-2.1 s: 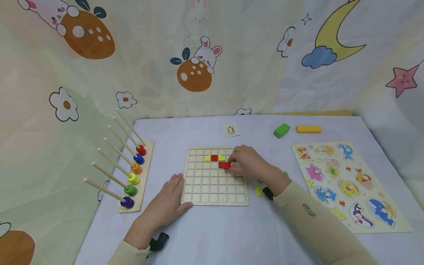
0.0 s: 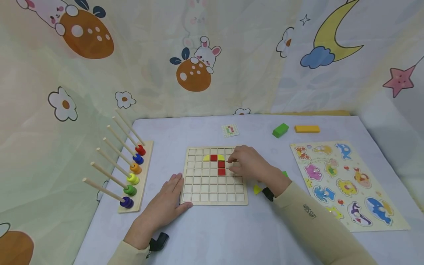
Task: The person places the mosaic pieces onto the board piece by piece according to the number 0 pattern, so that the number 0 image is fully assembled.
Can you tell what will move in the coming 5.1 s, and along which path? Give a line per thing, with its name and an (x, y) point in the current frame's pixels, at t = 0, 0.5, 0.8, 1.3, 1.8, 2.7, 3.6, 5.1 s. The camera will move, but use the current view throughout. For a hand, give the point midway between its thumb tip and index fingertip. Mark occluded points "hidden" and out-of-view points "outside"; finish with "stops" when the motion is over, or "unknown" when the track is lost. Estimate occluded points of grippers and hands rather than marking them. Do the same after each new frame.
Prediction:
red square mosaic tile: (253, 173) (253, 173) (253, 173) (253, 173) (252, 172) (252, 172) (244, 171) (221, 179)
right hand: (231, 168) (249, 164) (253, 171) (255, 176) (253, 175) (255, 176) (247, 174) (225, 182)

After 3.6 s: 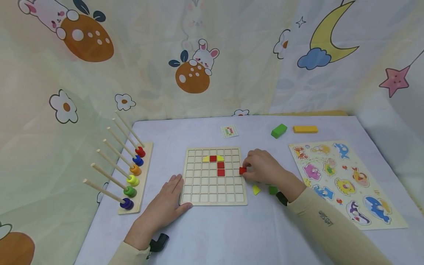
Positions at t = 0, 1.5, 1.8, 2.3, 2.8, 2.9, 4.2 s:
red square mosaic tile: (243, 171) (221, 179) stops
right hand: (246, 174) (225, 182) (225, 183) (235, 170) (266, 166) (268, 168) (286, 202)

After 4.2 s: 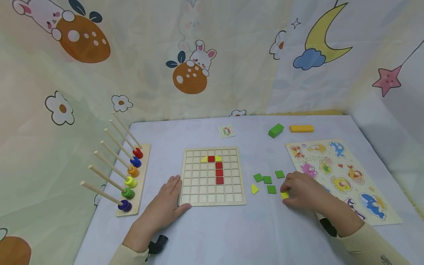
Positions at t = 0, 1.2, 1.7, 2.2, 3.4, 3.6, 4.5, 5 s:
yellow quarter-circle mosaic tile: (285, 195) (274, 185) (261, 183) (243, 182) (220, 186) stops
right hand: (284, 200) (273, 189) (260, 188) (243, 186) (221, 191) (220, 192) (221, 192) (227, 180)

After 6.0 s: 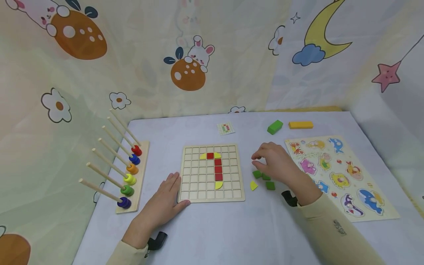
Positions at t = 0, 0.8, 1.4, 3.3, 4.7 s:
green square mosaic tile: (257, 174) (257, 174) (257, 174) (239, 173) (211, 185)
right hand: (254, 163) (261, 175) (261, 176) (242, 177) (217, 188)

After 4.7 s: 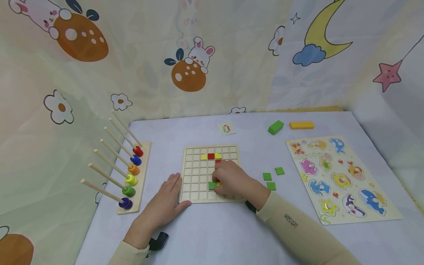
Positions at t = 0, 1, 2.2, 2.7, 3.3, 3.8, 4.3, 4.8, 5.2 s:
right hand: (218, 188) (215, 189) (214, 189) (219, 181) (244, 166) (256, 172) (258, 187) stops

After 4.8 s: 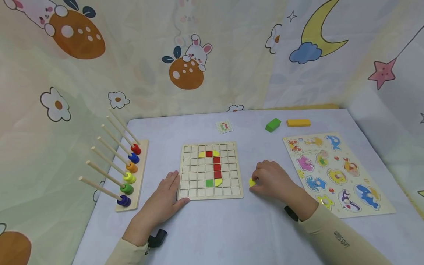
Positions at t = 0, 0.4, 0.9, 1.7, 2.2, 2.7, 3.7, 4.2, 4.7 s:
yellow quarter-circle mosaic tile: (252, 183) (251, 182) (251, 181) (241, 178) (232, 176) (218, 179) (201, 182) stops
right hand: (254, 188) (254, 187) (255, 186) (246, 181) (235, 180) (222, 182) (205, 187) stops

